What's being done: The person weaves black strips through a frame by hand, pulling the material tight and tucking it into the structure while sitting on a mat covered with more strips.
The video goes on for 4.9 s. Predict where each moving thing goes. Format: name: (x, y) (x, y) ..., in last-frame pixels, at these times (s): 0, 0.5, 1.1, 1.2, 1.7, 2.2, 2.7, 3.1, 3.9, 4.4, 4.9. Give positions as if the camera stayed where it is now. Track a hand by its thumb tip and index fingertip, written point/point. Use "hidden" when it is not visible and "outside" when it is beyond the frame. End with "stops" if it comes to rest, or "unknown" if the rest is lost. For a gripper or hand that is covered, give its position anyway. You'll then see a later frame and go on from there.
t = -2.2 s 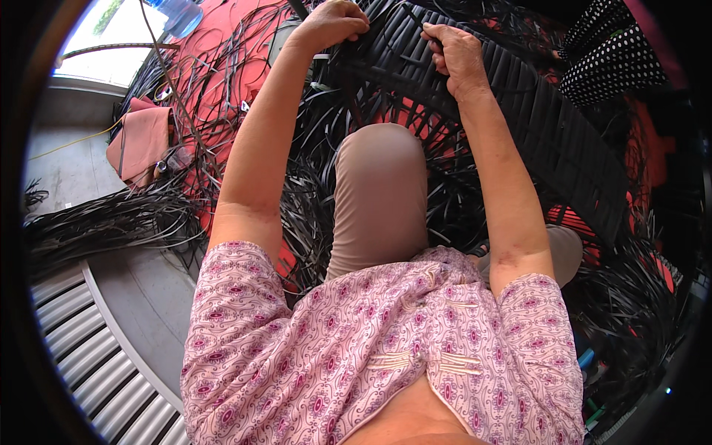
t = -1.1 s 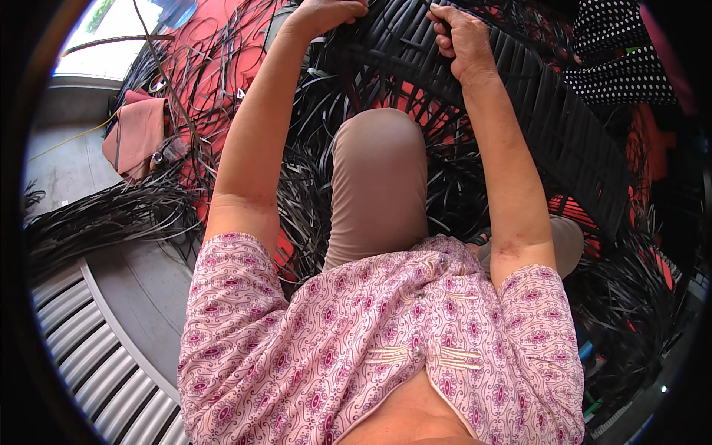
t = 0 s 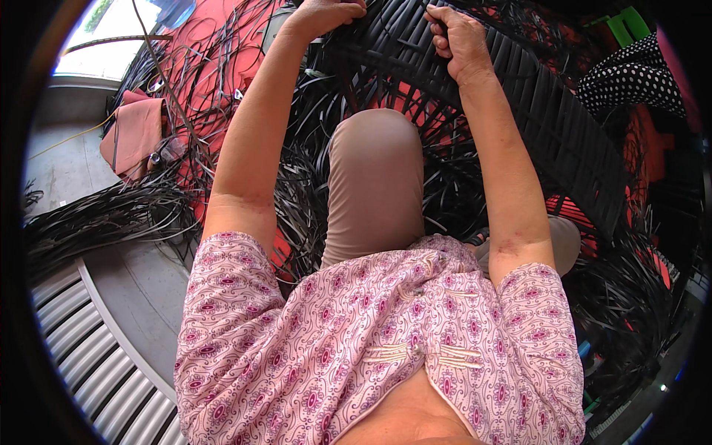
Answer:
left hand: (361, 13)/(359, 13) (361, 13)/(359, 12) (361, 13)/(358, 11) (361, 13)/(359, 11) (361, 13)/(359, 12) (363, 13)/(361, 11) (364, 14)/(364, 11) (367, 13)/(365, 10) (367, 12)/(366, 9) (373, 72)/(374, 48) (395, 101)/(388, 64)

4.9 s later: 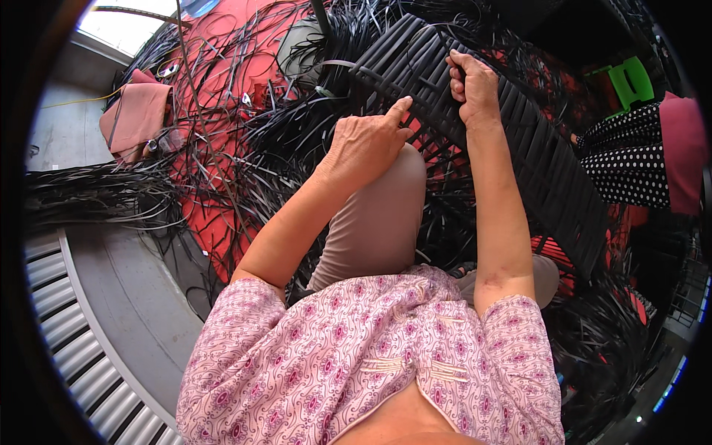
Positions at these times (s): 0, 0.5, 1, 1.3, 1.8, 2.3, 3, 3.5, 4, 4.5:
black plastic weaving strip: (449, 51) (450, 51) (454, 43) (528, 59) (482, 41) (390, 84) (405, 59) (416, 58) (379, 77) (386, 74)
left hand: (408, 135)/(406, 99) (411, 136)/(400, 95) (406, 135)/(400, 92) (407, 136)/(400, 90) (405, 136)/(401, 93) (398, 135)/(396, 98) (395, 131)/(403, 93) (381, 95)/(378, 71) (351, 46)/(335, 59) (350, 49)/(339, 60)
right hand: (453, 52)/(448, 61) (454, 52)/(449, 60) (462, 38)/(459, 48) (537, 53)/(550, 49) (485, 34)/(486, 34) (397, 86)/(405, 85) (416, 60)/(409, 61) (465, 102)/(466, 94) (404, 108)/(408, 83) (419, 97)/(418, 92)

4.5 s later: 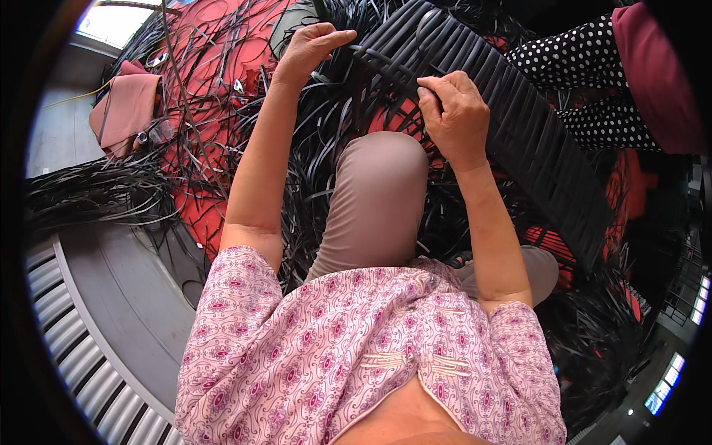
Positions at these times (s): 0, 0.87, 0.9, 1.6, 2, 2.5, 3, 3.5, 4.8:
black plastic weaving strip: (389, 62) (393, 57) (393, 59) (388, 63) (411, 72) (422, 70) (440, 75) (479, 112) (414, 83)
left hand: (350, 35)/(338, 46) (357, 31)/(343, 43) (357, 31)/(342, 43) (361, 29)/(344, 40) (401, 72)/(409, 87) (435, 100)/(436, 94) (458, 90)/(462, 103) (461, 89)/(477, 126) (460, 195)/(450, 187)
right hand: (426, 89)/(425, 83) (417, 87)/(421, 69) (419, 85)/(421, 69) (401, 72)/(407, 69) (420, 82)/(416, 79) (409, 62)/(413, 71) (477, 83)/(465, 98) (503, 162)/(493, 162) (430, 48)/(425, 51)

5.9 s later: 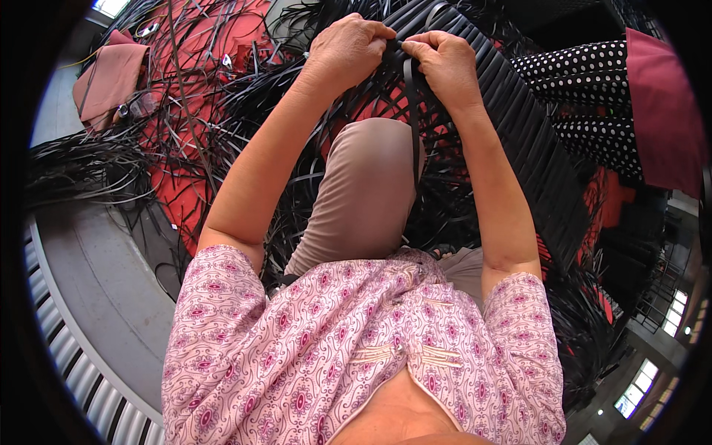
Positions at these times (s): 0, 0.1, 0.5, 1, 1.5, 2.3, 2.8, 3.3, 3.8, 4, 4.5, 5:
black plastic weaving strip: (407, 67) (407, 65) (425, 58) (432, 55) (438, 54) (420, 47) (403, 33) (393, 29) (391, 36) (387, 38) (385, 38) (391, 48)
left hand: (382, 41)/(388, 31) (379, 36)/(386, 27) (402, 32)/(394, 34) (408, 24)/(398, 33) (417, 20)/(404, 29) outside outside outside outside outside outside/(377, 8) (378, 19)/(375, 20)
right hand: (406, 43)/(410, 45) (407, 42)/(409, 44) (412, 38)/(413, 39) (413, 34)/(414, 39) (417, 33)/(418, 39) (432, 54)/(436, 45) (463, 37)/(475, 3) (427, 39)/outside (404, 75)/(421, 30) (404, 76)/(417, 35) (403, 73)/(413, 54) (403, 74)/(413, 60)

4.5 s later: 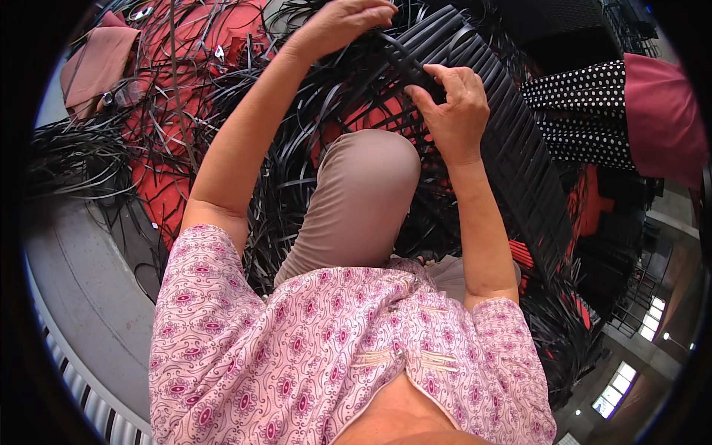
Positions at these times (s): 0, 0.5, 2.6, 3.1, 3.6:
black plastic weaving strip: (400, 50) (405, 60) (590, 142) (582, 76) (510, 38)
left hand: (388, 7)/(394, 16) (394, 28)/(391, 28) (518, 157)/(533, 99) outside (495, 6)/(497, 19)

